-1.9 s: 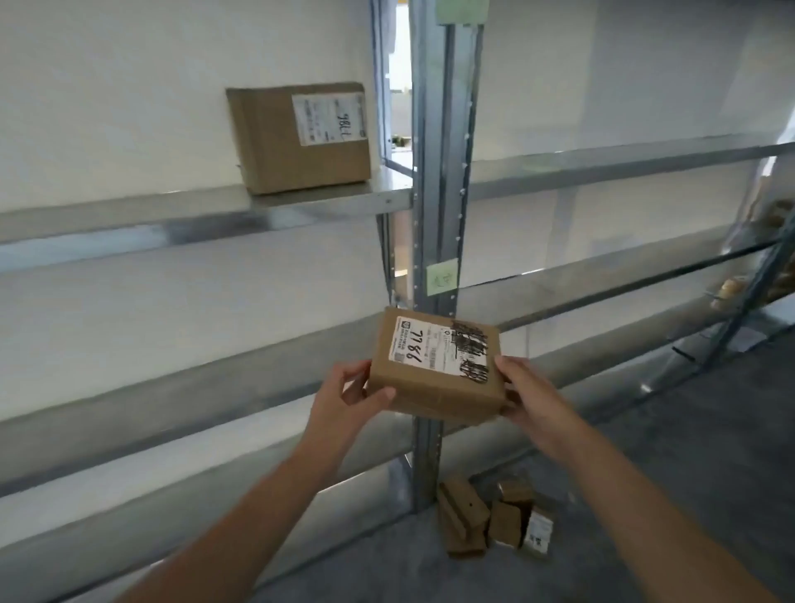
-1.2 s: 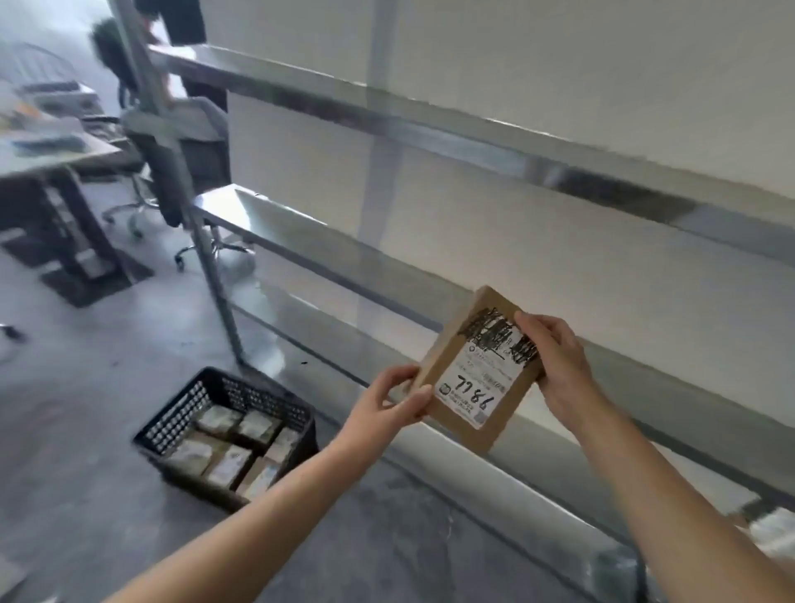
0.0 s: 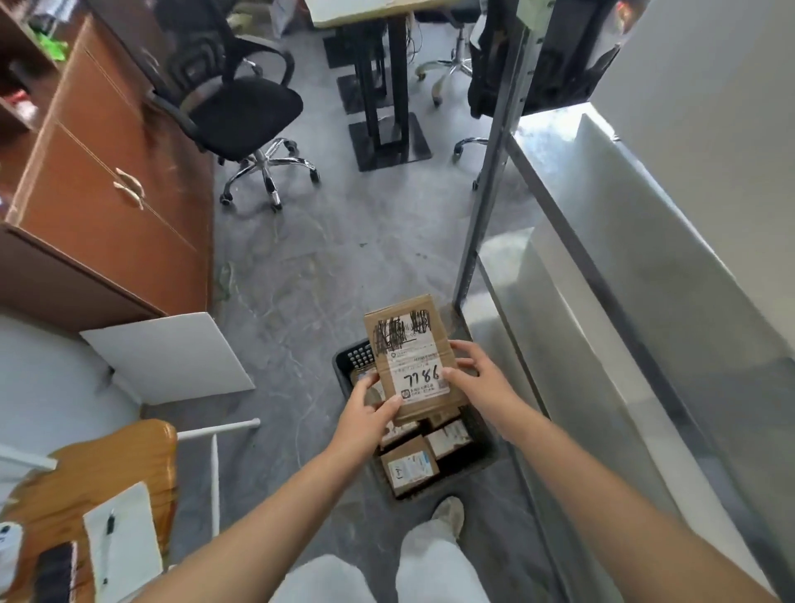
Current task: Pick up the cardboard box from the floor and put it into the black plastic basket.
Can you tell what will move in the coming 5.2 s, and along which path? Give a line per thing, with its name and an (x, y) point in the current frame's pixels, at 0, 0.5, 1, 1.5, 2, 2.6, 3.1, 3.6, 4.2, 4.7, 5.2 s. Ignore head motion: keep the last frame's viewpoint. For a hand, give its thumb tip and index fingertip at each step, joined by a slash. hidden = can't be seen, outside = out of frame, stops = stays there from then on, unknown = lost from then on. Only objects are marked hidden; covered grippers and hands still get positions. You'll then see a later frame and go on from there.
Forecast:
cardboard box with scribbled label: (412, 357) (402, 351) (379, 368) (365, 378) (371, 361) hidden hidden hidden hidden hidden hidden
left hand: (402, 397)/(384, 374) (396, 385)/(384, 370) (378, 392)/(362, 376) (379, 391)/(369, 387) (362, 315)/(351, 308) outside unknown
right hand: (443, 369)/(445, 343) (426, 359)/(423, 339) (399, 375)/(395, 361) (383, 386)/(385, 376) (388, 316)/(391, 302) outside unknown

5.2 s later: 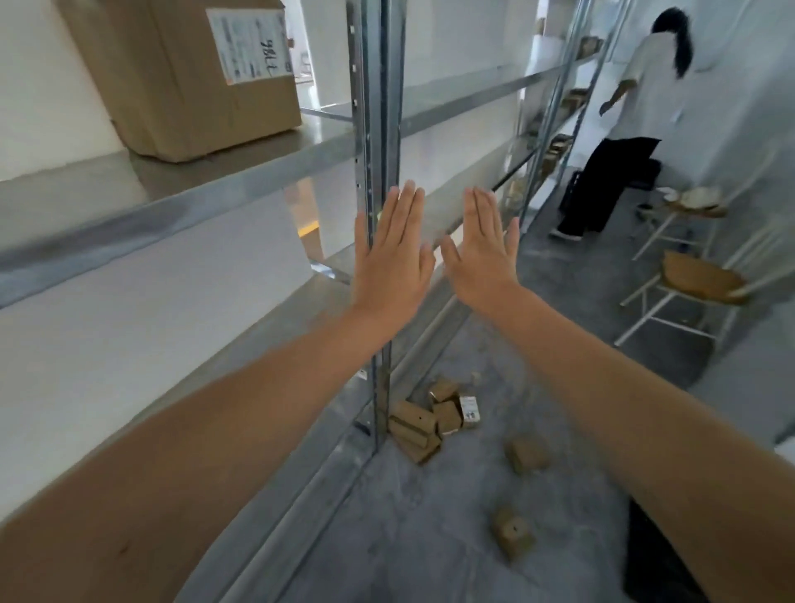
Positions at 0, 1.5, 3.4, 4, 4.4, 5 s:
worn cardboard box with printed characters: (414, 421) (414, 421) (444, 397) (506, 286) (517, 247) (435, 243)
left hand: (422, 241)/(414, 192) (532, 272)/(522, 252) (435, 378)/(430, 378) (479, 273)/(483, 277) (521, 231)/(494, 240) (444, 250)/(437, 225)
right hand: (449, 234)/(474, 188) (599, 286)/(613, 271) (469, 383)/(463, 395) (541, 275)/(539, 283) (565, 237)/(558, 228) (493, 207)/(472, 213)

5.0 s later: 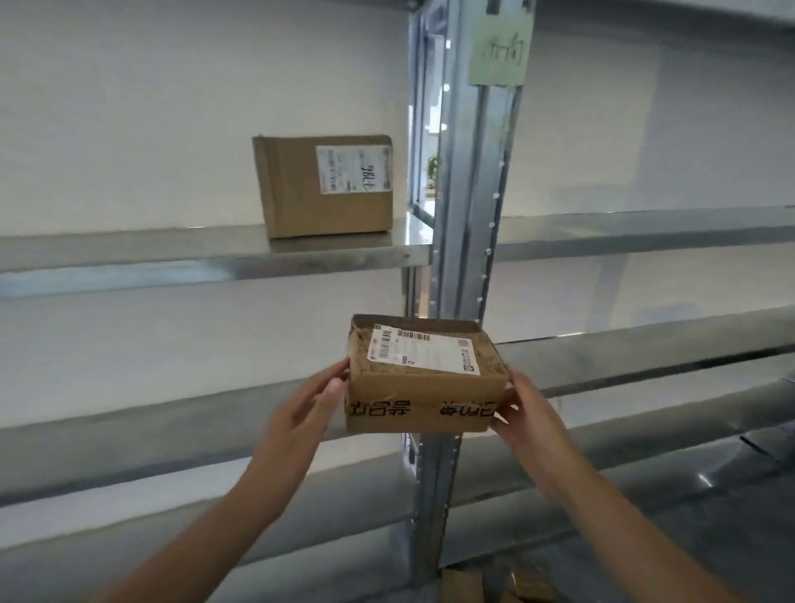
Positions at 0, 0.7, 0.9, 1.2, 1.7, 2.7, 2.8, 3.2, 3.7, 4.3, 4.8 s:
worn cardboard box with printed characters: (425, 375) outside outside outside outside outside outside outside outside outside outside
left hand: (338, 380)/(353, 353) outside outside unknown
right hand: (504, 368)/(480, 363) outside outside outside outside outside outside outside outside outside outside

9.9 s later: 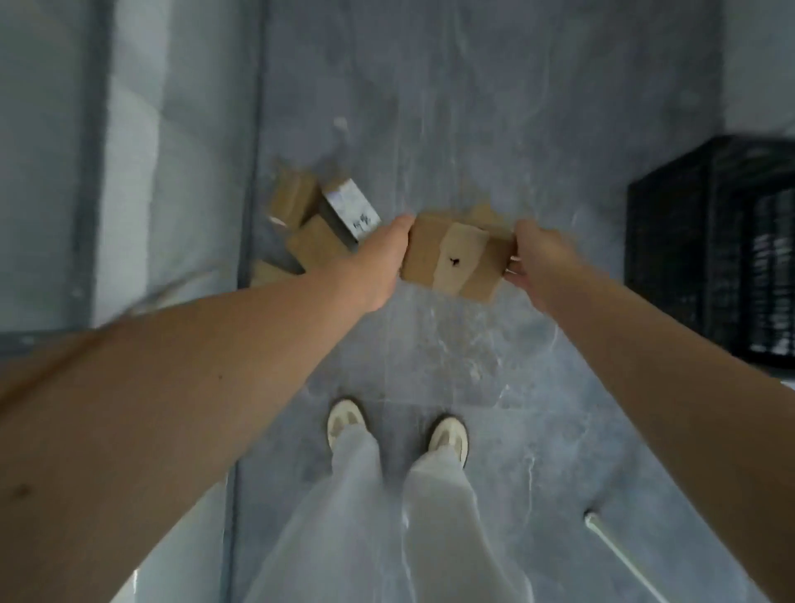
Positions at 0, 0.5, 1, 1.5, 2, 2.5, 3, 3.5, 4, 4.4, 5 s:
small taped cardboard box with two labels: (456, 257) hidden hidden hidden hidden hidden hidden outside outside outside outside

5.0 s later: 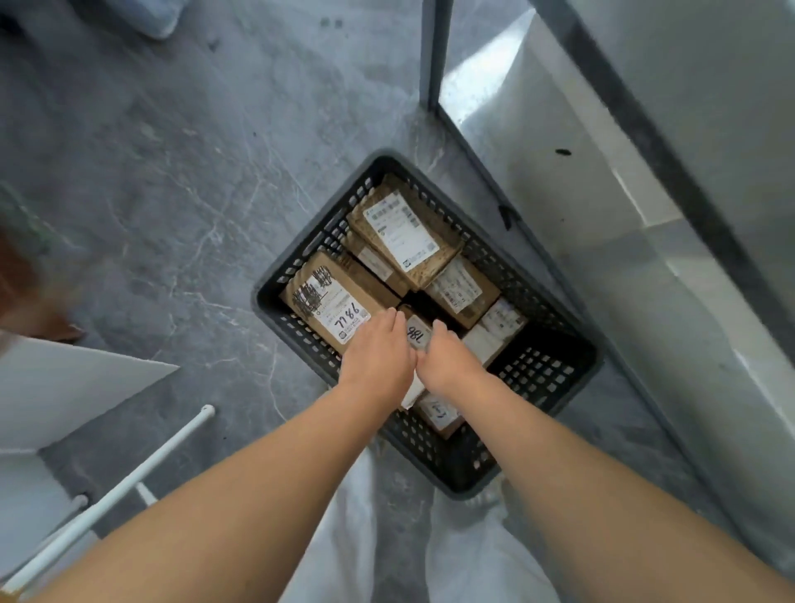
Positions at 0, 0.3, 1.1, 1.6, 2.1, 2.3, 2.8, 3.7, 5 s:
left hand: (405, 337)/(400, 303) outside unknown
right hand: (420, 349)/(443, 319) outside unknown

